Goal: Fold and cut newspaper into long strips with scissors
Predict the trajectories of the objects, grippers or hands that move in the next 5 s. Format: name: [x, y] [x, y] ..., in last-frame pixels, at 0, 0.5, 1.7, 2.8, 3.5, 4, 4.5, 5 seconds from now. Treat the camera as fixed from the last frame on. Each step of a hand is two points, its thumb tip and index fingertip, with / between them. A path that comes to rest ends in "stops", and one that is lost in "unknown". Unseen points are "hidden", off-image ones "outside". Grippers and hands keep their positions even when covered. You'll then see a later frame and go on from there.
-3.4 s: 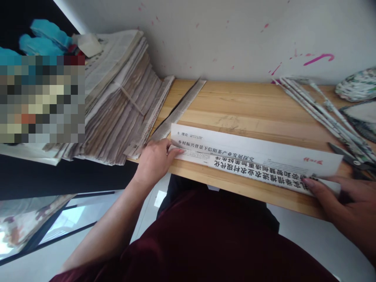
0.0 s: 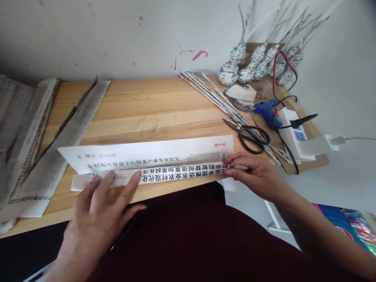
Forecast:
newspaper strip with black and red headlines: [156, 163] [156, 163] [155, 161] [157, 158] [158, 158] [159, 157] [162, 156] [157, 157]
left hand: [139, 200]/[138, 177] [139, 200]/[138, 175] [130, 195]/[137, 173] [127, 195]/[144, 175] [124, 196]/[143, 173] unknown
right hand: [224, 171]/[225, 174] [229, 166]/[228, 164] [220, 156]/[233, 164] [218, 150]/[230, 157] [222, 147]/[228, 148] [227, 152]/[220, 152] [228, 160]/[218, 153] [212, 186]/[209, 160]

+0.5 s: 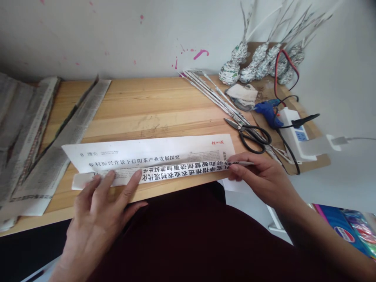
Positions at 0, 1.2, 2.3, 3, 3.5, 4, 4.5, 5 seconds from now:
newspaper strip with black and red headlines: [157, 162] [156, 160] [158, 157] [158, 157] [159, 157] [163, 155] [158, 156] [158, 157]
left hand: [140, 199]/[138, 174] [131, 195]/[137, 172] [128, 194]/[144, 174] [124, 195]/[144, 172] unknown
right hand: [230, 165]/[228, 164] [221, 156]/[234, 164] [219, 150]/[231, 156] [223, 147]/[229, 148] [227, 152]/[220, 151] [229, 160]/[219, 152] [212, 186]/[210, 160] [210, 188]/[208, 160]

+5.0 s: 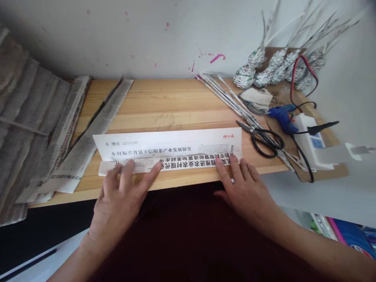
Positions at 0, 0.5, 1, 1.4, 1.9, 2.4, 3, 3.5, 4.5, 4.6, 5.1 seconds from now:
newspaper strip with black and red headlines: [171, 153] [175, 151] [176, 151] [176, 151] [183, 151] [183, 152] [178, 150] [170, 152] stops
right hand: [218, 187]/[218, 160] [215, 188]/[215, 160] [213, 192]/[198, 160] [211, 191]/[194, 162] [212, 181]/[201, 160] [210, 181]/[202, 160] [211, 183]/[202, 158] [182, 198]/[174, 169] [225, 182]/[233, 155] [227, 183]/[231, 158] [215, 186]/[217, 160]

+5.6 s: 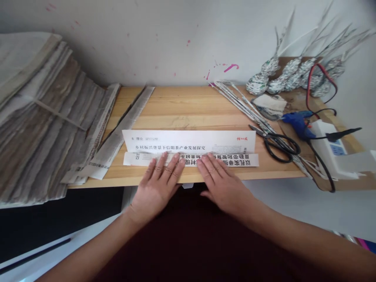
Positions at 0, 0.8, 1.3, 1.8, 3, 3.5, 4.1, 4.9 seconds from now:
newspaper strip with black and red headlines: [190, 149] [187, 150] [191, 145] [203, 127] [190, 124] [191, 149] [192, 154] [193, 154]
left hand: [174, 181]/[184, 162] [155, 184]/[158, 162] [179, 186]/[180, 161] [197, 157]/[194, 137] [184, 170]/[189, 160] [134, 170]/[145, 167] [164, 169]/[167, 166] [143, 156]/[134, 157]
right hand: [201, 189]/[197, 161] [240, 181]/[249, 154] [239, 179]/[244, 168] [203, 199]/[197, 189] [207, 173]/[192, 154] [214, 153]/[209, 155] [211, 167]/[211, 169] [240, 157]/[244, 161]

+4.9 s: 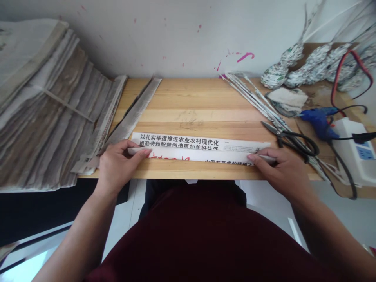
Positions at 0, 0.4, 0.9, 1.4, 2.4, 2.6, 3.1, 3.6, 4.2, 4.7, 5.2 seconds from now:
left hand: [149, 150]/[140, 150] [148, 149]/[146, 143] [167, 163]/[177, 151] [185, 167]/[188, 154] [179, 157]/[191, 148] [177, 157]/[192, 148] [175, 158]/[193, 148] [177, 158]/[192, 148] [202, 176]/[204, 150] [210, 186]/[205, 149] [207, 185]/[208, 149]
right hand: [251, 156]/[254, 160] [249, 155]/[254, 158] [249, 155]/[253, 157] [249, 155]/[253, 157] [249, 155]/[254, 158] [249, 155]/[253, 158] [249, 154]/[254, 158] [249, 153]/[253, 157] [250, 154]/[255, 157] [263, 157]/[262, 150] [250, 159]/[254, 156]

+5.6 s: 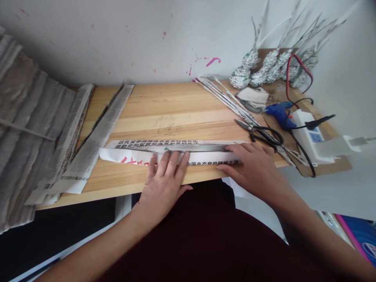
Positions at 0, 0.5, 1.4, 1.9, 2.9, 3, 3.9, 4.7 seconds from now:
left hand: [189, 181]/[188, 153] [190, 182]/[189, 153] [133, 164]/[140, 156] [128, 160]/[103, 142] [120, 159]/[115, 157] [120, 158]/[115, 161] [116, 158]/[110, 154] [118, 179]/[123, 160]
right hand: [220, 164]/[227, 152] [213, 160]/[224, 157] [216, 161]/[223, 159] [217, 162]/[223, 158] [216, 157]/[225, 160] stops

